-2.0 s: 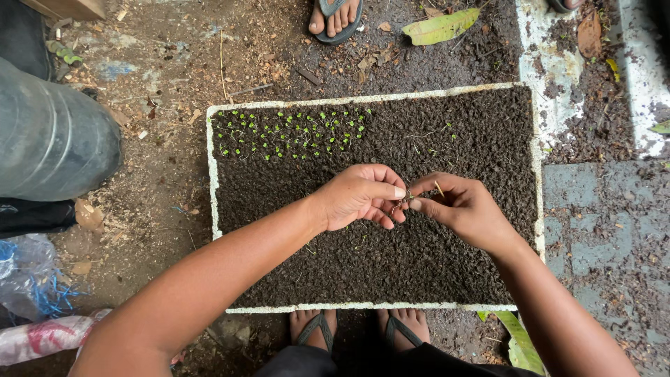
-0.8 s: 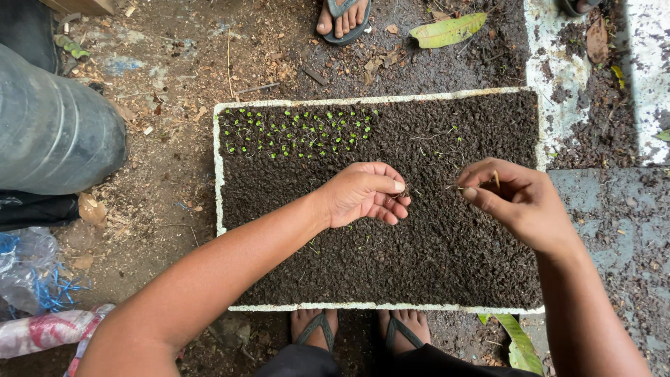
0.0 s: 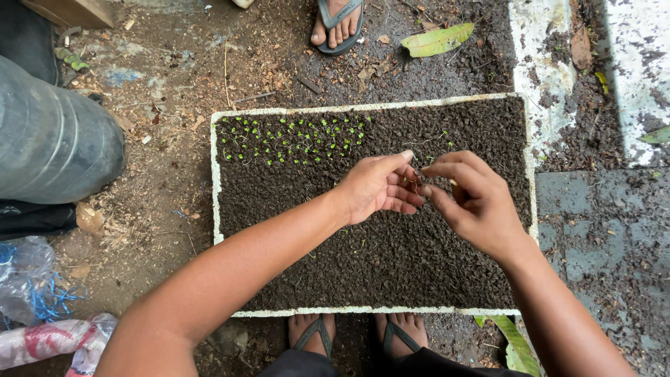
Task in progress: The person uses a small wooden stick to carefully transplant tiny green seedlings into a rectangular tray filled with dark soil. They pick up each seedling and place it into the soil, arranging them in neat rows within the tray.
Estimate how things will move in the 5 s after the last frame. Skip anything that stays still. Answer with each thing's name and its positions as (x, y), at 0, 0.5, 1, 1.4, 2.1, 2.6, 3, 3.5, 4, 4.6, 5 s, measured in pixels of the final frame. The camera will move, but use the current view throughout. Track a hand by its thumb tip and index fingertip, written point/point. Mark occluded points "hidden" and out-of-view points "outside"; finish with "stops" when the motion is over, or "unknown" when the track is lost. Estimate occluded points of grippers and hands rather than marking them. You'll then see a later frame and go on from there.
thin wooden stick: (453, 183) (452, 184) (450, 185) (449, 185) (450, 220) (482, 221) (465, 223) (463, 223) (448, 184) (432, 139) (390, 127)
small tangle of sprouts and debris: (416, 182) (417, 170) (415, 164) hidden hidden hidden hidden hidden hidden hidden hidden
tiny green seedling: hidden hidden hidden (412, 178) (434, 163) (475, 166) (455, 165) (451, 168) (431, 155) (348, 130) (352, 137)
left hand: (412, 154)/(418, 177) (413, 145)/(420, 171) (412, 151)/(422, 173) (409, 150)/(419, 177) (414, 156)/(425, 182) outside (455, 170)/(461, 164) (441, 166)/(446, 167) (424, 149)/(425, 155) (342, 131)/(341, 133) (360, 144)/(356, 151)
right hand: (425, 191)/(422, 177) (420, 190)/(415, 169) (423, 188)/(415, 175) (417, 183)/(414, 178) (442, 167)/(433, 164) (481, 174)/(477, 174) (458, 174)/(456, 171) (456, 172)/(454, 166) (568, 162)/(573, 151) (451, 128)/(437, 122) (393, 120)/(393, 117)

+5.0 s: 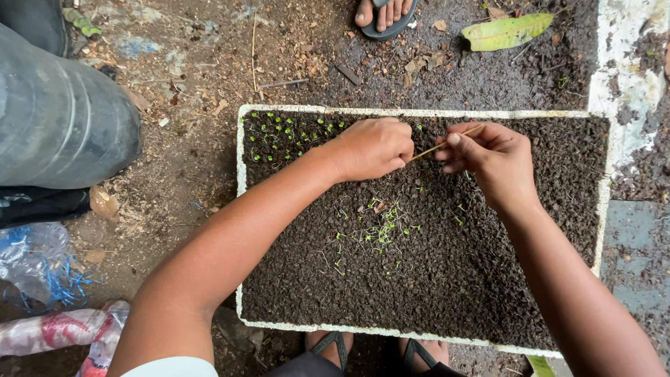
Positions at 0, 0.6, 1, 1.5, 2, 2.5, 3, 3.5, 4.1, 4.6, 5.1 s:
thin wooden stick: (445, 143) (439, 145) (434, 148) (447, 145) (502, 155) (509, 164) (479, 166) (468, 164) (318, 136) (278, 145) (274, 145)
tiny green seedling: hidden hidden hidden hidden hidden hidden (395, 143) hidden hidden (259, 165) (258, 165)
left hand: (404, 157)/(399, 165) (401, 148)/(395, 157) (400, 155)/(395, 163) (410, 144)/(403, 153) (418, 191)/(416, 192) (430, 178)/(426, 185) (392, 141)/(391, 143) (338, 109)/(337, 111) (220, 167)/(223, 165) (255, 167)/(256, 165) (256, 163)/(255, 160)
right hand: (450, 137)/(449, 131) (445, 137)/(444, 131) (437, 142)/(438, 137) (430, 147)/(436, 144) (517, 148)/(517, 151) (527, 157)/(523, 159) (492, 165)/(489, 159) (486, 163)/(482, 160) (324, 134)/(325, 128) (282, 135)/(284, 135) (276, 135)/(277, 135)

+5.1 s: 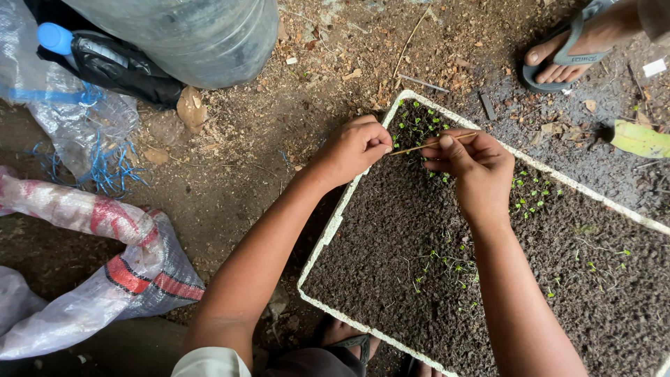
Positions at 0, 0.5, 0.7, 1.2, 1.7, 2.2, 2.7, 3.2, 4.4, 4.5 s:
thin wooden stick: (432, 145) (428, 144) (430, 144) (427, 145) (420, 146) (537, 243) (495, 245) (498, 245) (461, 160) (459, 150)
left hand: (385, 149)/(387, 146) (381, 150)/(384, 150) (383, 148)/(386, 147) (382, 149)/(386, 148) (364, 139)/(362, 142) (416, 235)/(417, 232) (437, 247)/(434, 239) (439, 242)/(435, 235) (381, 152)/(379, 159) (382, 153)/(383, 161)
right hand: (444, 136)/(439, 136) (437, 137)/(433, 138) (442, 137)/(438, 138) (433, 138)/(430, 140) (426, 144)/(427, 146) (558, 249)/(559, 242) (510, 247)/(510, 240) (511, 244)/(511, 239) (478, 155)/(476, 149) (472, 145)/(470, 141)

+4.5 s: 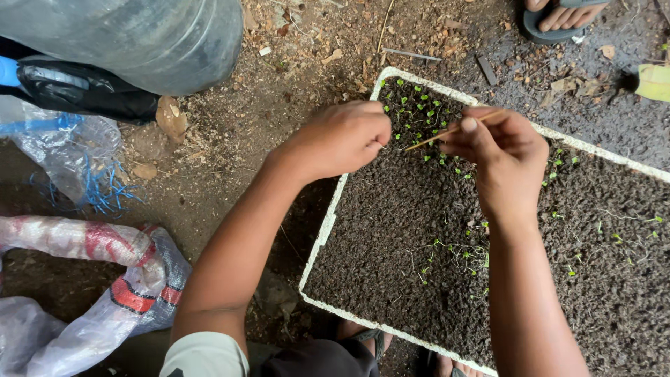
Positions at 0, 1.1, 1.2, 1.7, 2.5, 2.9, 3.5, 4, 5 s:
thin wooden stick: (452, 130) (428, 121) (425, 121) (428, 128) (486, 237) (483, 237) (519, 242) (438, 219) hidden
tiny green seedling with long root: hidden hidden hidden hidden (430, 239) (418, 225) (396, 200) (394, 209) (321, 162)
left hand: (369, 143)/(371, 152) (381, 129)/(390, 140) (379, 126)/(386, 136) (356, 158)/(348, 162) (428, 241)/(423, 241) (428, 239)/(425, 243) (380, 192)/(381, 196) (379, 203)/(376, 216) (303, 159)/(300, 161)
right hand: (465, 123)/(464, 119) (434, 110)/(431, 109) (429, 113)/(428, 112) (429, 121)/(441, 124) (500, 235)/(499, 228) (497, 236)/(498, 230) (536, 234)/(531, 222) (395, 230)/(403, 211) (294, 301)/(290, 294)

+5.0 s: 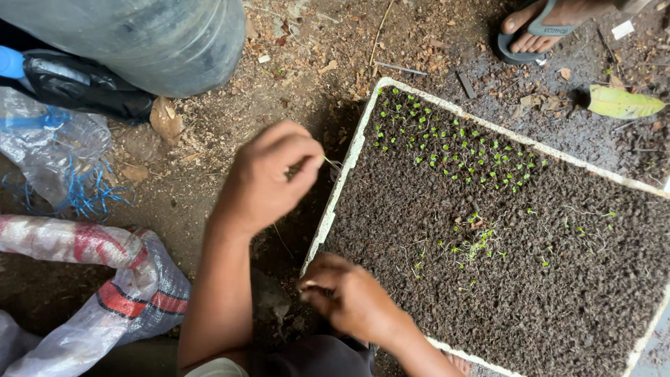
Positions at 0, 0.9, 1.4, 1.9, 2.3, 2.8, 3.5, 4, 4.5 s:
thin wooden stick: hidden (457, 154) (445, 146) (440, 147) (429, 149) (479, 142) (544, 242) (544, 246) (553, 249)
tiny green seedling with long root: (332, 162) (396, 162) hidden hidden hidden (400, 156) stops
left hand: (319, 158)/(317, 159) (390, 146)/(394, 157) (399, 141)/(407, 149) (401, 143)/(407, 150) (405, 153)/(397, 171) (496, 340)/(497, 358) (434, 217)/(437, 214) (471, 222)/(463, 218) (460, 222)/(466, 225)
right hand: (302, 297)/(297, 291) (469, 150)/(465, 145) (457, 138)/(452, 136) (451, 139)/(447, 137) (434, 144)/(431, 142) (465, 136)/(467, 142) (563, 247)/(565, 241) (565, 254)/(567, 247) (559, 257)/(554, 244)

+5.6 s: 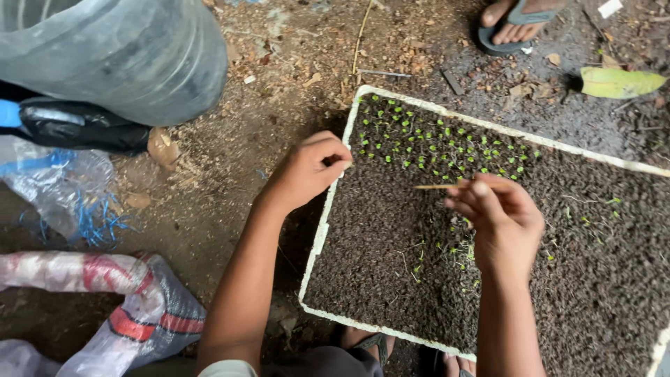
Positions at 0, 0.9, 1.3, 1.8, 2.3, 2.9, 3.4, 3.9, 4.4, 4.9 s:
thin wooden stick: (461, 186) (403, 145) (396, 145) (376, 146) (484, 184) (499, 236) (485, 218) (420, 156) (411, 151) (406, 151)
tiny green seedling: hidden hidden hidden hidden hidden hidden (382, 196) (371, 169) stops
left hand: (343, 163)/(348, 158) (354, 158)/(349, 160) (356, 159)/(353, 162) (338, 163)/(344, 159) (390, 212)/(386, 213) (418, 238)/(413, 246) (378, 188)/(376, 192) (364, 159)/(362, 168) (364, 154)/(361, 161) (365, 158)/(367, 164)
right hand: (481, 188)/(480, 179) (410, 138)/(408, 136) (400, 138)/(399, 136) (375, 142)/(375, 141) (503, 183)/(509, 179) (515, 236)/(517, 229) (503, 221)/(502, 216) (429, 150)/(428, 146) (423, 144)/(423, 142) (412, 145)/(411, 144)

